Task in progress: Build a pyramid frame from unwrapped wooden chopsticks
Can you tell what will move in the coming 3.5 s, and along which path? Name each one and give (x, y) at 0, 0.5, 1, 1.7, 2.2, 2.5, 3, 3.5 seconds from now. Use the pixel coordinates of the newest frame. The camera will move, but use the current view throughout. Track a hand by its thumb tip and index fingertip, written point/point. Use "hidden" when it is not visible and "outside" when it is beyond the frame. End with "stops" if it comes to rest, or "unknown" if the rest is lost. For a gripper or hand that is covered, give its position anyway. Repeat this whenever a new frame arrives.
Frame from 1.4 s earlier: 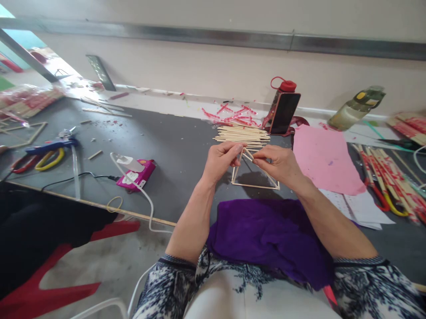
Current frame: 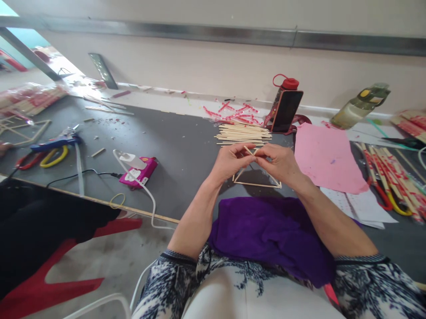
left hand: (255, 159)/(256, 147) (255, 159)/(256, 154) (254, 157)/(254, 154) (254, 155)/(253, 146) (253, 156)/(253, 148) (253, 156)/(252, 147) (253, 150)/(252, 149) (252, 150)/(252, 147)

